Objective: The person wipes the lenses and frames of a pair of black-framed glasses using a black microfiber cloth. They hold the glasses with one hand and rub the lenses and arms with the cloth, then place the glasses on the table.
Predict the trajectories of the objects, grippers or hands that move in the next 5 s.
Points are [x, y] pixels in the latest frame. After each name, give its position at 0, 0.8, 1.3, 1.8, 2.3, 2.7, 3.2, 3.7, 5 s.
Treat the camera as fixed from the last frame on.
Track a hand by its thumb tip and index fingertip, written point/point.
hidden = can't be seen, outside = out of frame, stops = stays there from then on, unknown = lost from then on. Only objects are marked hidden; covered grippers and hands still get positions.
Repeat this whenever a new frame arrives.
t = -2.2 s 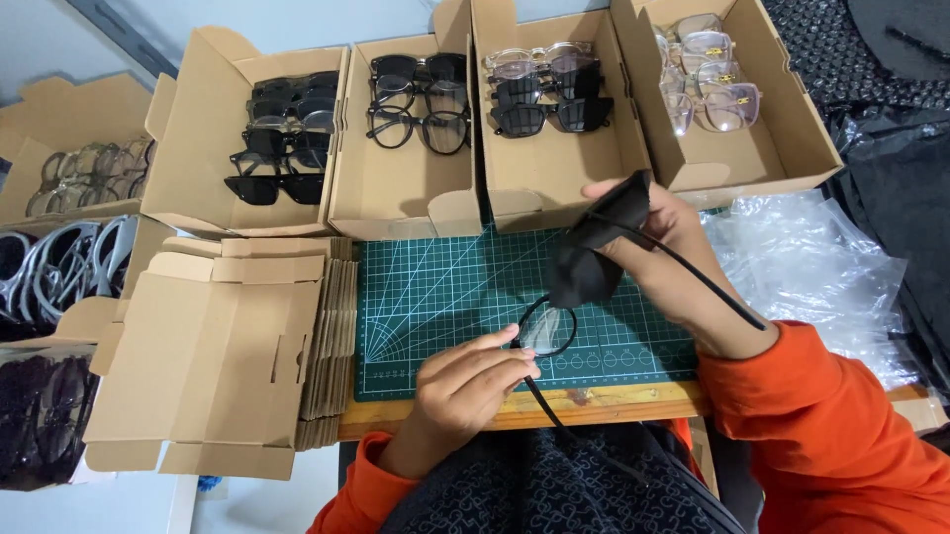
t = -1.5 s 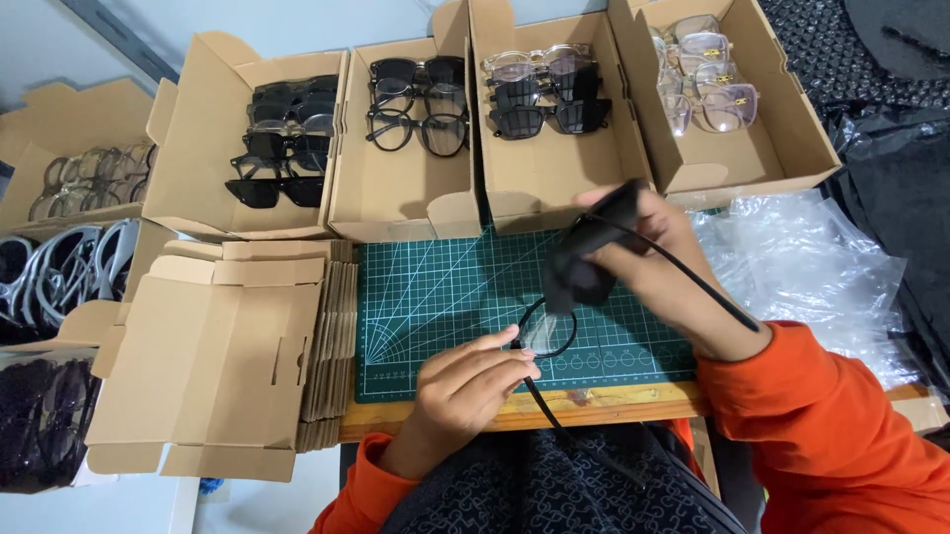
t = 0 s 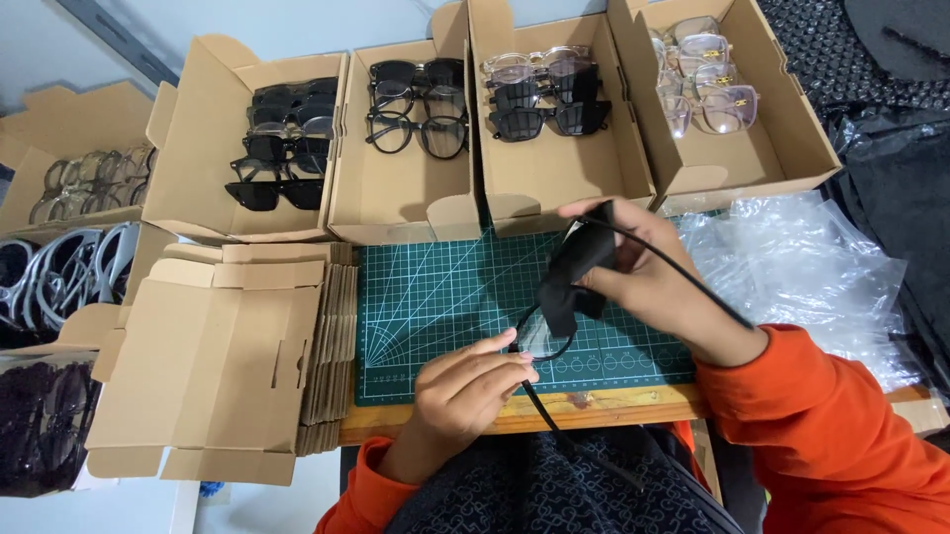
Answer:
black-framed glasses: [557, 300] [556, 299] [560, 298] [561, 297] [563, 297] [561, 298] [560, 298] [552, 297] [519, 271]
black microfiber cloth: [579, 267] [579, 271] [581, 263] [587, 255] [595, 247] [593, 250] [594, 248] [579, 269] [545, 310]
right hand: [564, 270]/[558, 217] [563, 277]/[556, 218] [570, 262]/[564, 213] [580, 246]/[580, 202] [588, 234]/[593, 189] [583, 240]/[584, 197] [585, 235]/[587, 195] [571, 269]/[560, 218] [529, 319]/[509, 291]

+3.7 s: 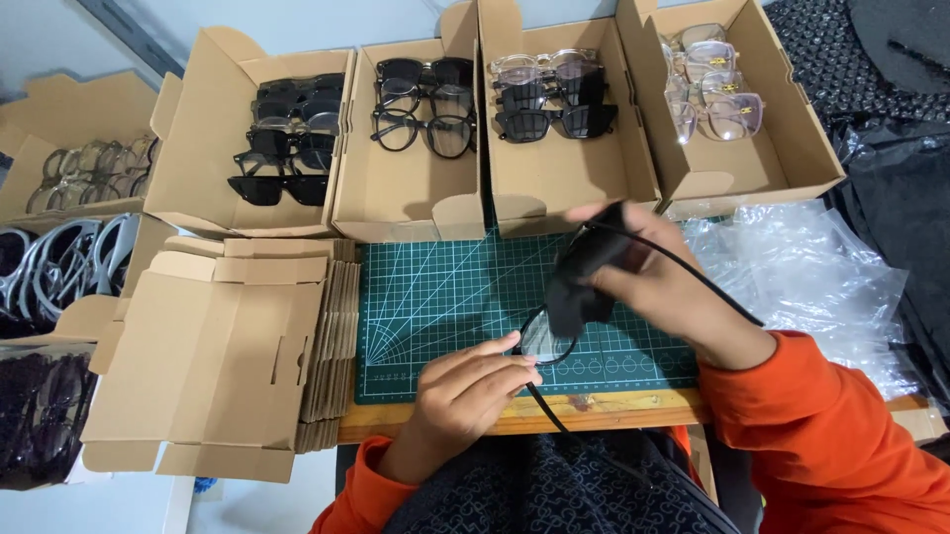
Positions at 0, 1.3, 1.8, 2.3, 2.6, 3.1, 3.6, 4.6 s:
black-framed glasses: [558, 298] [525, 271] [535, 272] [534, 266] [527, 267] [537, 267] stops
black microfiber cloth: [585, 270] [550, 310] [555, 296] [545, 294] [545, 292] [539, 309] [541, 311] [554, 310]
left hand: [538, 374]/[535, 370] [536, 354]/[530, 353] [540, 355]/[540, 357] [547, 359]/[537, 356] [544, 357]/[537, 354] [551, 360]/[537, 356] stops
right hand: [577, 270]/[567, 219] [534, 319]/[514, 291] [542, 296]/[539, 262] [532, 307]/[525, 261] [539, 302]/[546, 235] [528, 332]/[525, 262] [525, 326]/[517, 284] [537, 304]/[533, 263]

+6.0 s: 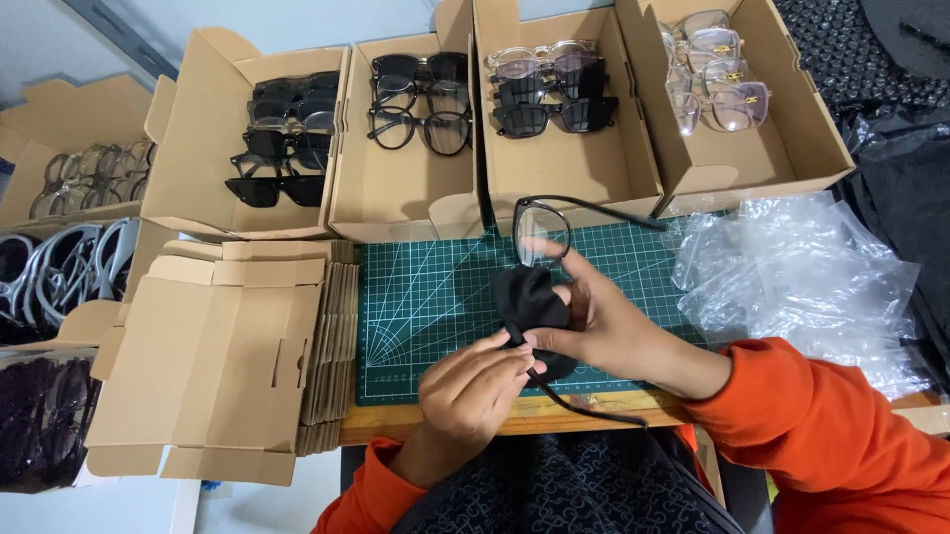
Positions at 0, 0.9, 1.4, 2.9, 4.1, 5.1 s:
black-framed glasses: [530, 270] [528, 270] [532, 270] [531, 272] [527, 282] [534, 293]
black microfiber cloth: [534, 311] [531, 305] [541, 292] [537, 290] [566, 255] [532, 267]
right hand: [527, 340]/[520, 247] [525, 333]/[530, 227] [538, 302]/[555, 211] [532, 302]/[553, 291] [586, 274]/[580, 260] [543, 283]/[547, 269]

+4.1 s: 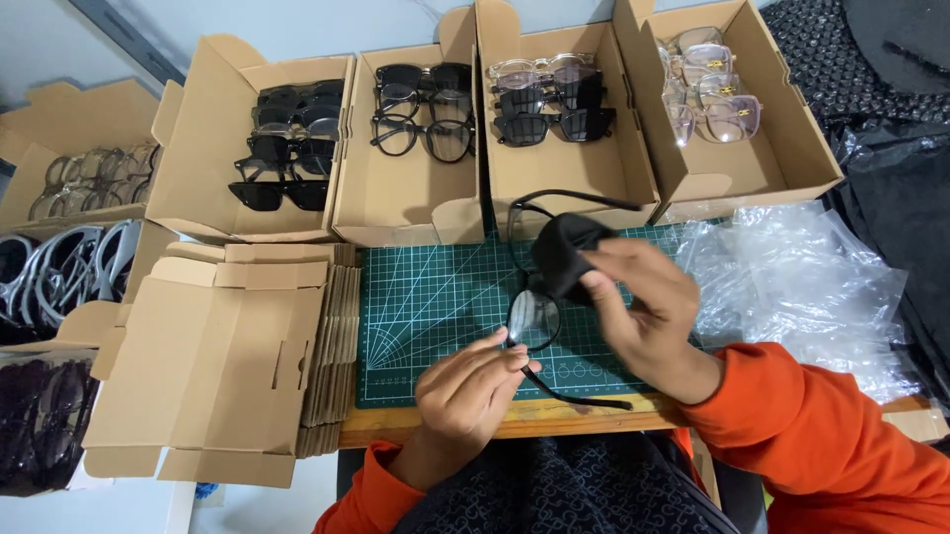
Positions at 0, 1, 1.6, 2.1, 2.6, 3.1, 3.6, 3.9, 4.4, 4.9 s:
black-framed glasses: [528, 282] [535, 293] [544, 295] [567, 318] [568, 318] [567, 318] [565, 314] [565, 315] [544, 299] [544, 300]
black microfiber cloth: [567, 255] [534, 268] [572, 236] [575, 247] [586, 239] [583, 243] [575, 251] [580, 246] [647, 322] [567, 374]
left hand: [538, 362]/[525, 357] [544, 371]/[530, 370] [541, 375]/[534, 370] [561, 402]/[548, 389] [554, 394]/[547, 390] [555, 392]/[551, 387] [546, 393]/[538, 381] [552, 390]/[544, 385] [539, 366]/[528, 370] [517, 353]/[523, 363]
right hand: [586, 273]/[580, 260] [544, 283]/[548, 270] [600, 230]/[595, 214] [587, 245]/[581, 228] [603, 243]/[604, 213] [598, 243]/[586, 217] [589, 248]/[575, 219] [599, 241]/[584, 218] [648, 344]/[652, 286] [578, 355]/[559, 340]

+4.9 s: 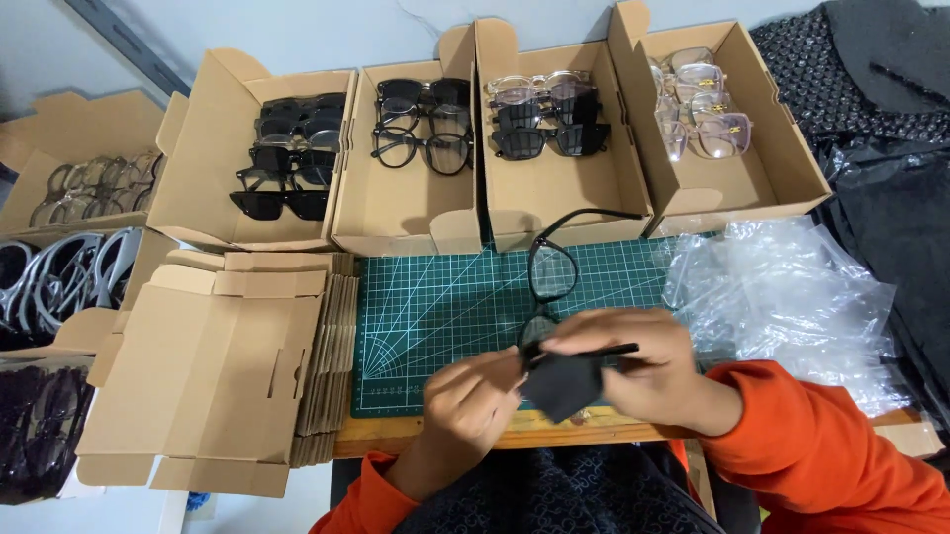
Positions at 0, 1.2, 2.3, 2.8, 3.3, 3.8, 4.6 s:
black-framed glasses: [542, 309] [540, 336] [538, 354] [520, 306] [554, 321] [550, 315] [541, 313]
black microfiber cloth: [564, 381] [578, 422] [609, 250] [610, 248] [614, 280] [613, 261] [594, 340]
left hand: [515, 361]/[521, 371] [582, 462]/[556, 393] [535, 394]/[498, 359] [520, 358]/[483, 324] [540, 371]/[512, 332] [542, 370]/[511, 329] [535, 362]/[504, 327]
right hand: [575, 362]/[556, 347] [586, 397]/[557, 397] [625, 235]/[605, 277] [619, 257]/[600, 235] [586, 305]/[576, 286] [616, 242]/[591, 233] [590, 348]/[586, 308]

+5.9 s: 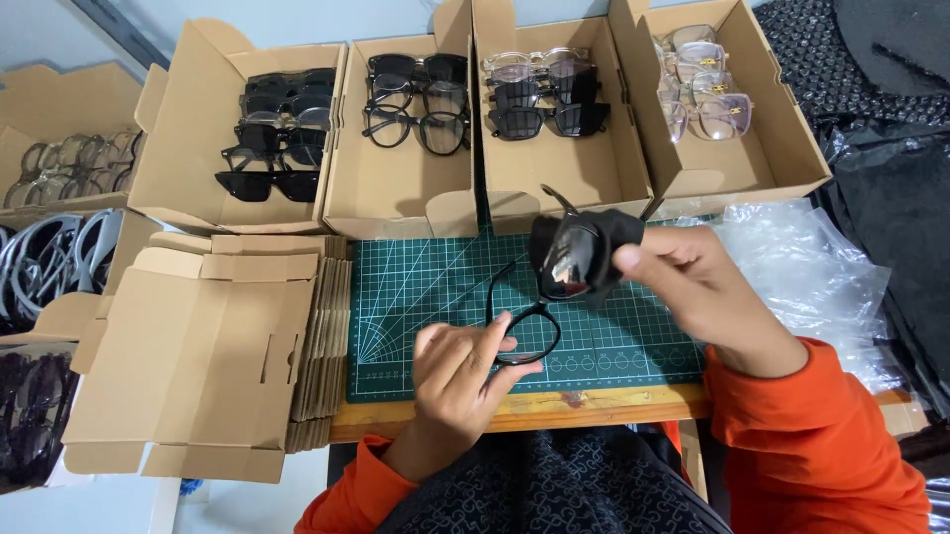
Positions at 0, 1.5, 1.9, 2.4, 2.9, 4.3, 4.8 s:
black-framed glasses: [542, 303] [559, 315] [570, 320] stops
black microfiber cloth: [588, 249] [583, 266] [609, 284] [625, 274] [628, 271] [620, 266] [621, 262]
left hand: [546, 365]/[507, 319] [546, 364]/[522, 328] [548, 368]/[531, 330] stops
right hand: [615, 256]/[581, 283] [608, 276]/[608, 245] [614, 257]/[644, 207] [606, 260]/[634, 176] [611, 265]/[645, 174] [586, 295]/[649, 178] [578, 294]/[649, 223]

